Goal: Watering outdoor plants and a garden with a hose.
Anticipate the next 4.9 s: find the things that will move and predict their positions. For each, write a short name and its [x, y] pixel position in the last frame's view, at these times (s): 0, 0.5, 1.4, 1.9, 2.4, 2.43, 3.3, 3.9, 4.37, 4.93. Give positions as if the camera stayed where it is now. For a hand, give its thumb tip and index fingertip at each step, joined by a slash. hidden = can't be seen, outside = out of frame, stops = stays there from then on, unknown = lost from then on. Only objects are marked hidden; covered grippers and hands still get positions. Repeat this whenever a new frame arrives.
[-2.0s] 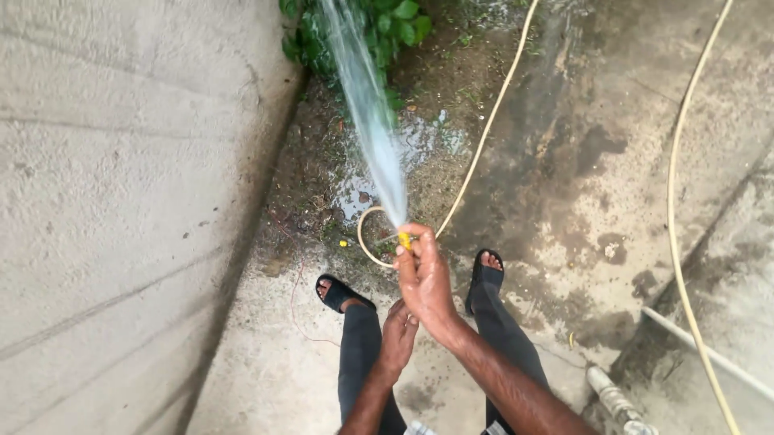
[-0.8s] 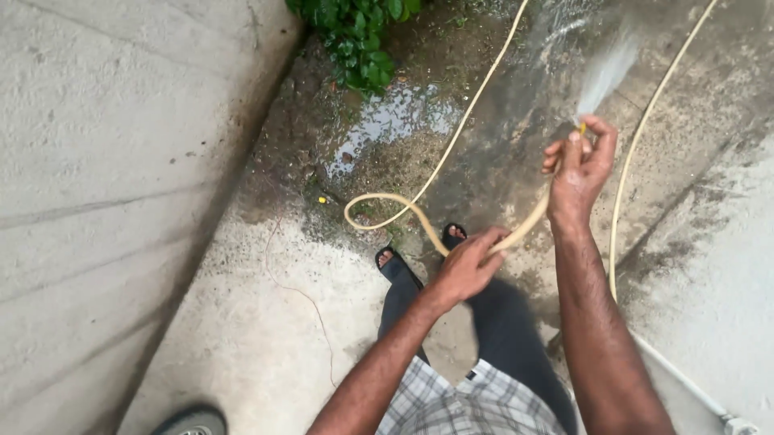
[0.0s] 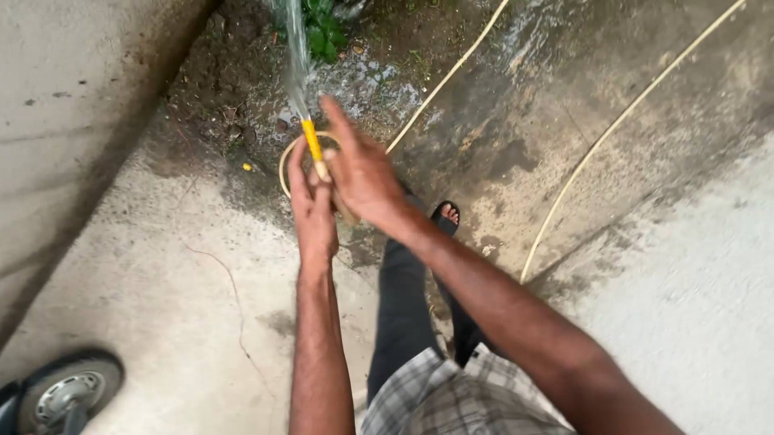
beige garden hose with yellow nozzle: [312, 141] [338, 55] [383, 104] [383, 105] [387, 105] [387, 106] [387, 99] [387, 105] [387, 104] [385, 96]
left hand: [328, 171]/[304, 138] [344, 79]/[323, 31] [394, 122]/[375, 97] [392, 123]/[375, 97] [396, 126]/[381, 96] [396, 126]/[381, 97] [395, 118]/[381, 89] [393, 126]/[381, 96] [392, 125]/[381, 94] [391, 116]/[380, 86]
right hand: [324, 154]/[319, 100] [450, 82]/[444, 67] [425, 31]/[424, 28] [414, 39]/[413, 37] [426, 36]/[420, 34] [425, 37]/[417, 35] [425, 59]/[412, 43] [407, 32]/[404, 19] [411, 24]/[397, 6] [389, 3]/outside

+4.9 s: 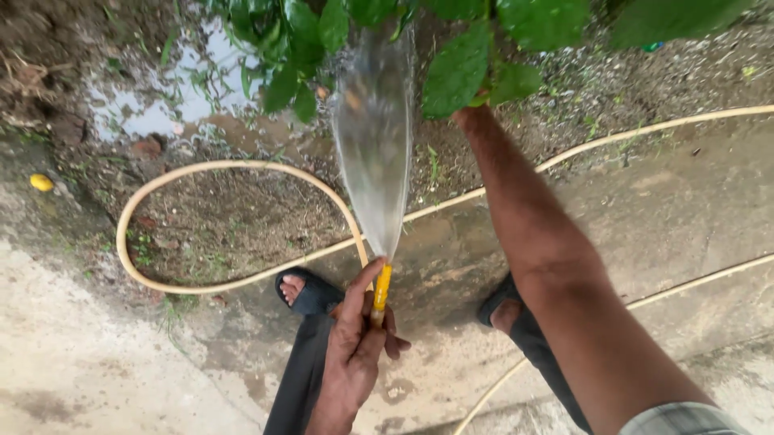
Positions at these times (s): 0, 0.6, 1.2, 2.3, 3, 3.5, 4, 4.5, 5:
beige garden hose with yellow nozzle: [381, 288] [445, 328] outside [432, 338] [388, 315] [427, 310] [408, 311] [362, 303] [346, 294]
small dark seed-like piece: hidden hidden hidden hidden [536, 112] [525, 162] [488, 170] hidden hidden
left hand: [375, 338]/[380, 261] [445, 353]/[447, 304] outside [437, 363]/[425, 318] [394, 334]/[383, 297] [434, 328]/[424, 289] [416, 330]/[407, 292] [376, 321]/[365, 288] [352, 312]/[341, 279]
right hand: [449, 52]/[448, 36] [471, 181]/[470, 172] [562, 236]/[540, 226] [558, 110]/[551, 109] [537, 112]/[539, 104] [540, 164]/[525, 151] [487, 173]/[482, 164] [449, 174]/[442, 171] [431, 132]/[439, 138]

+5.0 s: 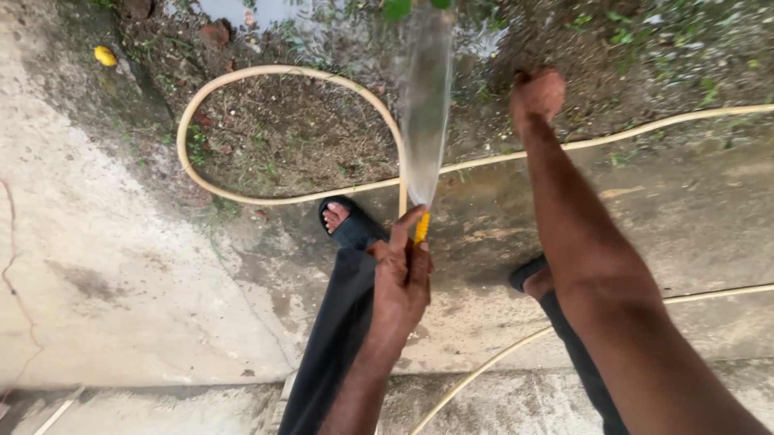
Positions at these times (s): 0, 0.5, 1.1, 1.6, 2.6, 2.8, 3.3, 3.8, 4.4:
beige garden hose with yellow nozzle: [421, 227] [425, 220] [438, 223] [475, 240] [325, 218] [257, 226] [236, 211] [209, 207] [253, 200]
left hand: [423, 247]/[420, 210] [429, 236]/[426, 198] [435, 240]/[434, 202] [473, 257]/[478, 218] [331, 239]/[313, 199] [275, 236]/[238, 212] [246, 224]/[223, 189] [221, 219]/[195, 186] [267, 222]/[238, 183]
right hand: [519, 73]/[526, 83] [523, 58]/[521, 65] [527, 61]/[533, 64] [542, 69]/[541, 75] [340, 122]/[339, 117] [304, 117]/[304, 115] [296, 88]/[291, 81] [302, 92]/[303, 94] [413, 197]/[417, 205]

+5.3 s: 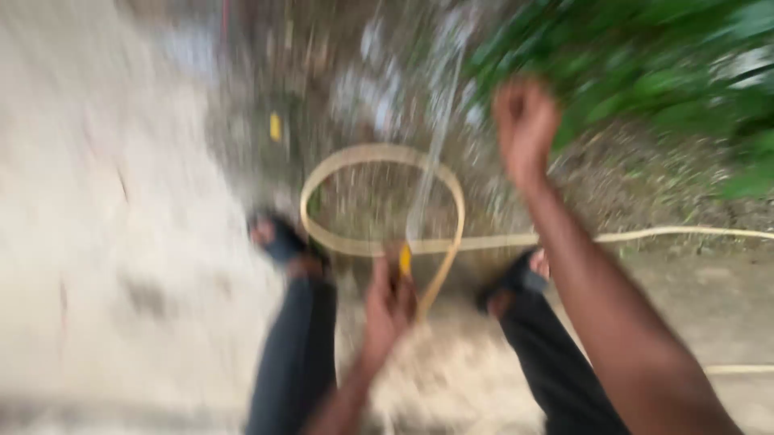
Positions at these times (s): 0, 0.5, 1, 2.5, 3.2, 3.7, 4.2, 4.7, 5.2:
beige garden hose with yellow nozzle: [405, 260] [357, 211] [342, 209] [351, 193] [383, 224] [484, 327] outside hidden outside
left hand: [404, 273]/[406, 248] [360, 225]/[359, 201] [346, 220]/[347, 199] [351, 203]/[357, 180] [388, 240]/[390, 210] [490, 349]/[490, 312] outside unknown

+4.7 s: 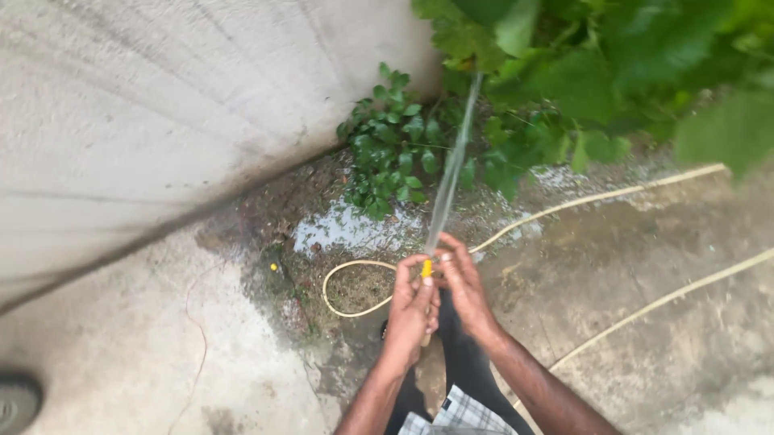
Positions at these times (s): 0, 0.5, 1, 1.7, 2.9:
beige garden hose with yellow nozzle: [426, 269] [437, 322] [623, 371] [698, 349] [705, 310]
left hand: [432, 277]/[431, 259] [433, 329]/[436, 310] [541, 358]/[532, 325] [576, 429]/[564, 410] [631, 423]/[620, 427]
right hand: [446, 255]/[441, 234] [445, 351]/[447, 320] [623, 390]/[638, 354] [729, 385]/[741, 356] [718, 327]/[729, 308]

